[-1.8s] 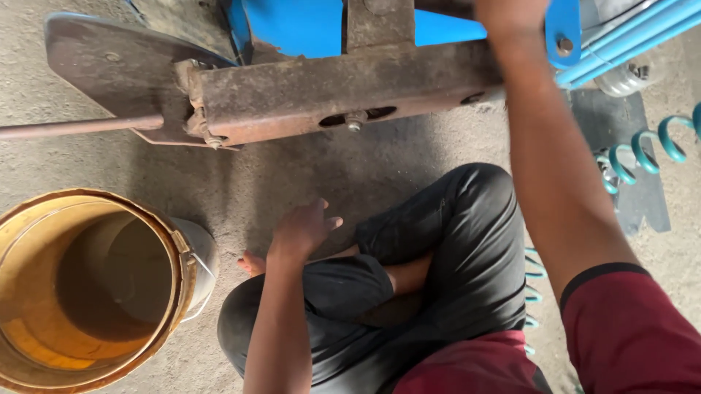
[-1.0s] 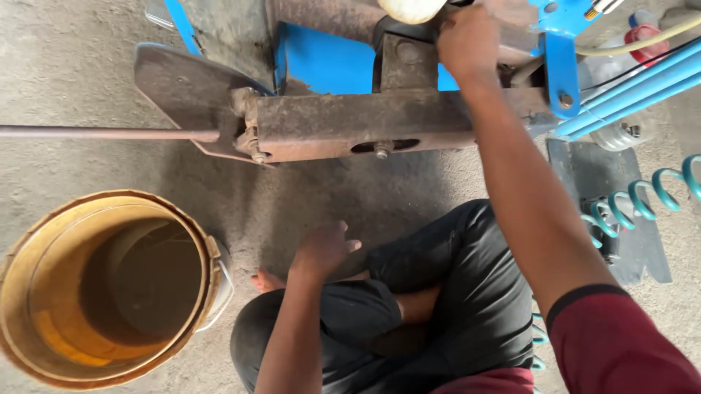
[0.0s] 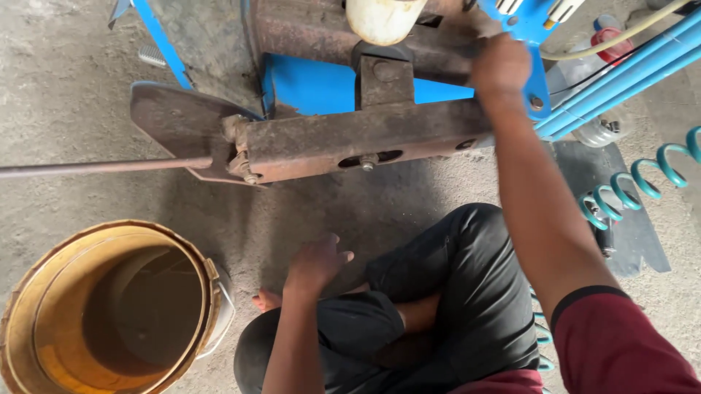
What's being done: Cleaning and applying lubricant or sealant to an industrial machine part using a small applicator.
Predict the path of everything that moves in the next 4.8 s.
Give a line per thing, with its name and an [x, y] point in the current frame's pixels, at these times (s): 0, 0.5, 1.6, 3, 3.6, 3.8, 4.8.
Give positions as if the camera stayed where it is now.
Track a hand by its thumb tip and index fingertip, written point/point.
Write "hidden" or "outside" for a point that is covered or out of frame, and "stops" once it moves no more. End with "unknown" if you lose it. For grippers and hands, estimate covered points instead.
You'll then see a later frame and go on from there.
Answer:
small flat metal scraper: hidden hidden [644, 125] [538, 207] [312, 38] [334, 103] [396, 287]
white plastic tub with red brush: [383, 20] [383, 20] [383, 20] [383, 20] [383, 20] [383, 20] outside
left hand: [349, 257]/[332, 241] [347, 252]/[332, 236] [339, 251]/[327, 236] [345, 287]/[344, 239] [44, 235]/outside [26, 252]/outside [434, 18]/outside
right hand: [474, 42]/[481, 46] [473, 52]/[477, 53] [624, 133]/[618, 138] [541, 217]/[540, 202] [330, 74]/[321, 36] [331, 66]/[323, 45] [408, 288]/[394, 278]

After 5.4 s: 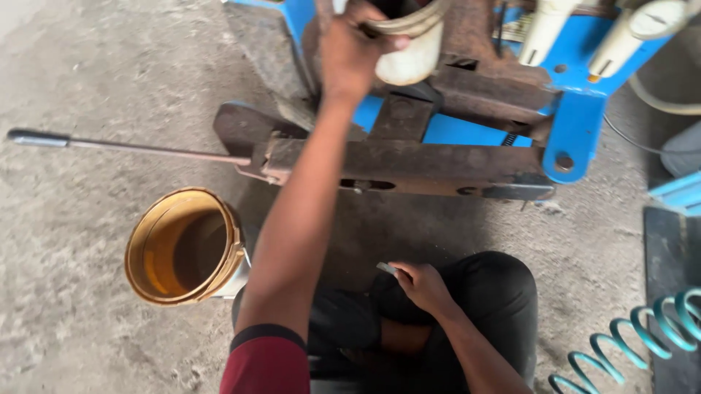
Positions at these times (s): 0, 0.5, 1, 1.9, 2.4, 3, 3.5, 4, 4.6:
small flat metal scraper: [389, 269] [387, 275] [387, 274] [388, 271] [395, 268] [402, 265] [434, 295] [408, 80] [394, 91]
white plastic tub with red brush: [407, 38] [408, 6] [550, 202] [592, 302] [570, 271] stops
rusty bead breaker arm with blade and lever: [345, 164] [345, 164] [345, 164] [345, 164] [345, 164] [352, 166] [354, 215] [356, 224] [347, 224]
black rubber disc: [414, 93] [414, 93] [414, 93] [414, 93] [414, 93] [414, 93] [414, 93] [406, 80] [399, 96]
left hand: [408, 40]/[385, 26] outside [478, 237]/[487, 216] [564, 301]/[572, 293] [442, 301]/[453, 278] [223, 167]/[197, 166] [213, 238]/[190, 268] [226, 261]/[201, 293] [228, 258]/[201, 289]
right hand: [398, 273]/[392, 262] [394, 280]/[387, 270] [389, 291]/[383, 281] [393, 279]/[389, 267] [404, 267]/[410, 266] [412, 267]/[411, 261] [451, 278]/[447, 279] [424, 77]/[426, 75] [404, 82]/[404, 78]

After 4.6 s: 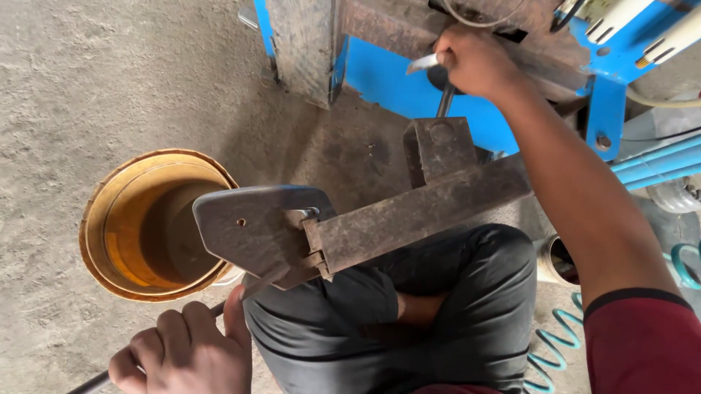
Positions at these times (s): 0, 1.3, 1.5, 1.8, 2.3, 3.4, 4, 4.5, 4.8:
small flat metal scraper: [424, 63] [487, 58] [496, 57] hidden hidden hidden hidden hidden hidden
rusty bead breaker arm with blade and lever: [375, 228] [377, 232] [374, 230] [377, 234] [378, 234] [377, 237] [388, 240] stops
black rubber disc: [442, 74] [437, 114] stops
left hand: [236, 290]/[198, 341] [243, 301]/[210, 346] [242, 299]/[209, 346] [243, 300]/[208, 348] [245, 301]/[207, 349] [246, 303]/[206, 349] [247, 306]/[207, 351] [253, 303]/[209, 347] [253, 303]/[210, 347]
right hand: [441, 56]/[440, 50] [492, 55]/[492, 54] [495, 50]/[490, 56] [507, 50]/[501, 54] [499, 65]/[492, 59] [503, 75]/[502, 69] [498, 75]/[496, 67] [508, 70]/[506, 73] [513, 71]/[509, 76]

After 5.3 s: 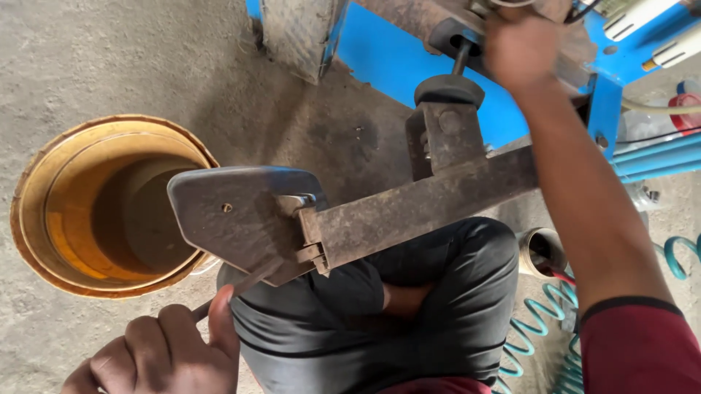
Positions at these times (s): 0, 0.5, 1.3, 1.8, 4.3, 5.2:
rusty bead breaker arm with blade and lever: [376, 221] [372, 218] [376, 219] [375, 222] [368, 225] [324, 302]
left hand: [223, 298]/[174, 354] [221, 300]/[177, 355] [224, 302]/[183, 351] [224, 304]/[184, 340] [253, 297]/[197, 342] [226, 364]/[180, 386]
right hand: [500, 36]/[494, 32] [529, 35]/[523, 39] [522, 6]/[518, 20] [517, 16]/[516, 30] outside outside/[487, 9]

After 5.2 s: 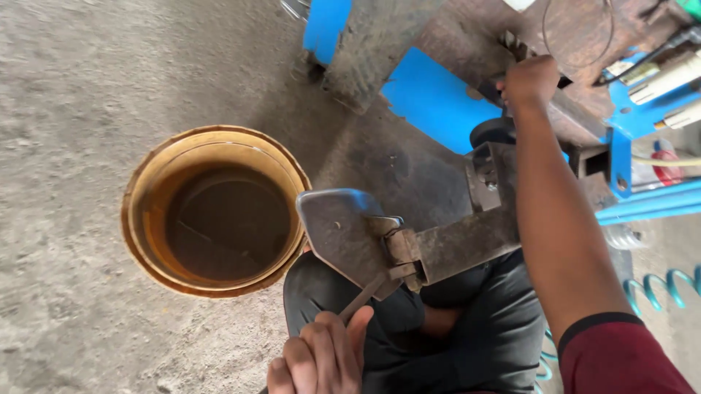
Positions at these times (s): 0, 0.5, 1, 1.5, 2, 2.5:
rusty bead breaker arm with blade and lever: [451, 247] [433, 251] [414, 253] [408, 268] [404, 260] [419, 261]
left hand: [367, 304]/[319, 329] [361, 323]/[308, 342] [352, 334]/[300, 349] [347, 343]/[299, 358] [349, 341]/[299, 354] [359, 344]/[317, 370]
right hand: [516, 60]/[508, 72] [512, 43]/[512, 42] [495, 38]/[497, 35] [472, 20]/[466, 25] [468, 21]/[470, 22] outside

